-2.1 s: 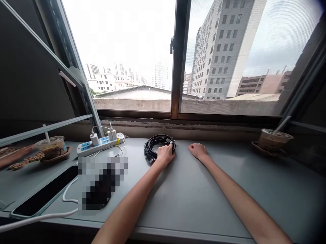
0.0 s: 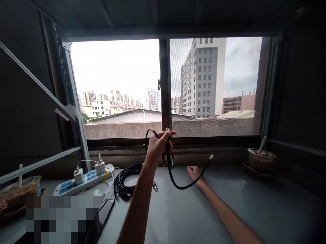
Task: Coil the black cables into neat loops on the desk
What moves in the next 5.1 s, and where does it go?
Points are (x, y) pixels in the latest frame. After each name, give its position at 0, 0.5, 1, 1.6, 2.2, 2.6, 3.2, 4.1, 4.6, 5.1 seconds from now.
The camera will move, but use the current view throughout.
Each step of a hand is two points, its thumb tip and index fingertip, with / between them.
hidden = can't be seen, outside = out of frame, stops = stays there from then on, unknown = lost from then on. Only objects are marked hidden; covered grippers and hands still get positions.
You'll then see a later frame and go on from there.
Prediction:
black HDMI cable: (168, 155) (144, 144) (152, 143) (183, 146) (183, 145) (192, 140) (194, 156) (180, 141) (191, 133) (190, 137)
left hand: (171, 131)/(176, 134) (157, 129)/(159, 127) (164, 128)/(162, 131) (152, 127)/(153, 135) (154, 120)/(148, 145) (173, 133)/(168, 156) (184, 142)/(172, 122) (166, 132)/(163, 146) (187, 141)/(194, 150) unknown
right hand: (186, 168)/(188, 170) (177, 133)/(177, 143) (166, 145)/(167, 142) (216, 121)/(211, 118) (187, 129)/(182, 126) (196, 119)/(190, 129) (187, 137)/(188, 125) (187, 131)/(205, 142) (190, 132)/(207, 144) (199, 157)/(216, 159)

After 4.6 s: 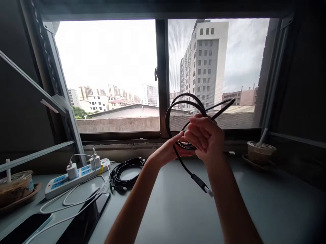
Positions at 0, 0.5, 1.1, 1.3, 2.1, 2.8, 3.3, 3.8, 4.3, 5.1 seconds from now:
black HDMI cable: (188, 123) (187, 126) (179, 119) (175, 126) (172, 135) (173, 140) (173, 140) (172, 143) (173, 144) (169, 145)
right hand: (187, 120)/(206, 134) (198, 148)/(216, 150) (191, 113)/(196, 109) (182, 119)/(197, 93) (181, 118)/(181, 111) (176, 120)/(174, 116) (174, 121)/(180, 128) (176, 119)/(171, 120) (170, 128)/(170, 119) (176, 127)/(177, 126)

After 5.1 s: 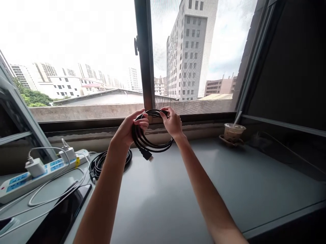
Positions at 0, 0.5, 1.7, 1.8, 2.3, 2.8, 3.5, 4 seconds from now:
black HDMI cable: (153, 131) (158, 128) (155, 156) (155, 156) (153, 155) (152, 156) (151, 155) (149, 153)
left hand: (145, 112)/(144, 115) (147, 129)/(148, 124) (147, 153)/(143, 151) unknown
right hand: (161, 111)/(162, 110) (166, 112)/(168, 110) (160, 148)/(162, 146) (161, 148)/(163, 147) (160, 147)/(162, 145) (161, 147)/(164, 146) stops

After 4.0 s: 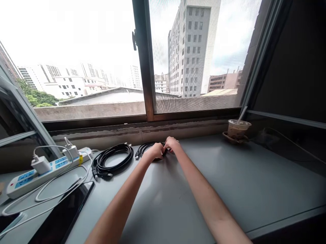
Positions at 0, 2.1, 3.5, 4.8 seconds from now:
black HDMI cable: hidden (99, 131) (148, 134) (145, 104)
left hand: (162, 159)/(164, 156) (100, 108)/(103, 110) (136, 92)/(149, 101) (83, 98)/(84, 104)
right hand: (163, 146)/(166, 145) (153, 116)/(153, 117) (137, 119)/(136, 104) (201, 78)/(192, 80)

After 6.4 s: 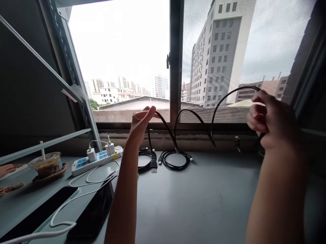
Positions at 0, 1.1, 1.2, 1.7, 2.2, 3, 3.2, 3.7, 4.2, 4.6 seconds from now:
black HDMI cable: (199, 119) (198, 132) (194, 133) (202, 126) (183, 126) (204, 116) (205, 106) (194, 103) (195, 118) (194, 124)
left hand: (155, 107)/(157, 118) (186, 112)/(182, 124) (191, 114)/(184, 127) (190, 117)/(174, 98) (162, 112)/(159, 126) (194, 126)/(196, 138) (202, 129)/(209, 150) (179, 111)/(181, 117) (172, 111)/(176, 116) (176, 115)/(179, 119)
right hand: (255, 95)/(255, 104) (205, 101)/(201, 109) (191, 116)/(192, 106) (202, 113)/(201, 93) (192, 114)/(190, 100) (211, 96)/(228, 120) (218, 92)/(231, 122) (211, 96)/(210, 105) (204, 106)/(213, 80) (205, 104)/(202, 94)

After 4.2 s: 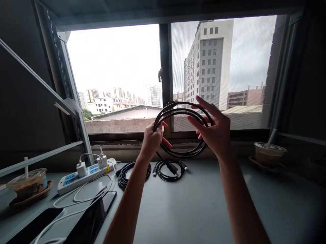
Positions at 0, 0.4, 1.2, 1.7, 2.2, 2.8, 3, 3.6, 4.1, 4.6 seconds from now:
black HDMI cable: (183, 129) (183, 134) (182, 137) (180, 139) (178, 142) (173, 143) (174, 143) (181, 127) (181, 127) (177, 129)
left hand: (164, 123)/(168, 127) (167, 126)/(170, 130) (166, 121)/(169, 129) (169, 118)/(170, 121) (175, 126)/(164, 137) (164, 119)/(163, 132) (168, 122)/(172, 127) (174, 135)/(170, 136) (173, 135)/(171, 141) (166, 125)/(166, 130)
right hand: (190, 118)/(196, 97) (191, 117)/(188, 108) (187, 117)/(184, 113) (182, 120)/(179, 116) (175, 130)/(181, 137) (172, 125)/(170, 119) (178, 121)/(176, 117) (200, 110)/(198, 106) (198, 111)/(196, 105) (191, 115)/(190, 112)

